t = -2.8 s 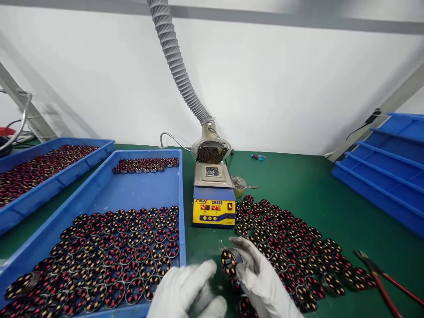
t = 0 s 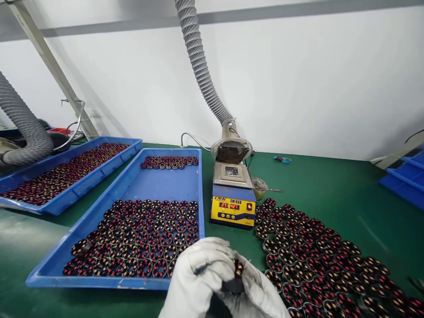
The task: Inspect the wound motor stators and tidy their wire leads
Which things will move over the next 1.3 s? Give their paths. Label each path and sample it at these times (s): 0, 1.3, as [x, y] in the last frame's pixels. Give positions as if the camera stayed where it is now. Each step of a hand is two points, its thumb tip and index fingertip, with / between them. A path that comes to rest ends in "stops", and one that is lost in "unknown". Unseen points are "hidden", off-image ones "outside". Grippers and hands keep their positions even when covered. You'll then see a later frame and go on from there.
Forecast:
wound motor stator: [234, 275] [243, 271]
left hand: [223, 263]/[232, 269] [232, 282]/[235, 254]
right hand: [241, 276]/[230, 252] [250, 263]/[232, 257]

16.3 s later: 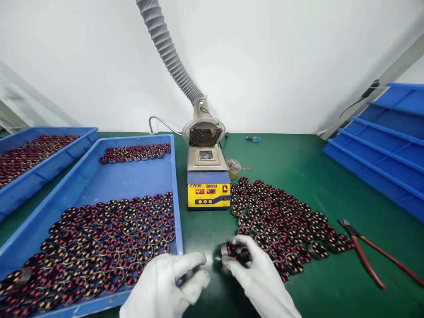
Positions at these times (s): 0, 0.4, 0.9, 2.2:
wound motor stator: [235, 254] [226, 266] [228, 287] [217, 272]
left hand: [203, 273]/[207, 257] [222, 272]/[224, 253] [233, 298]/[230, 274] [202, 259]/[212, 263]
right hand: [227, 256]/[224, 243] [235, 263]/[226, 248] [249, 257]/[239, 258] [231, 275]/[215, 246]

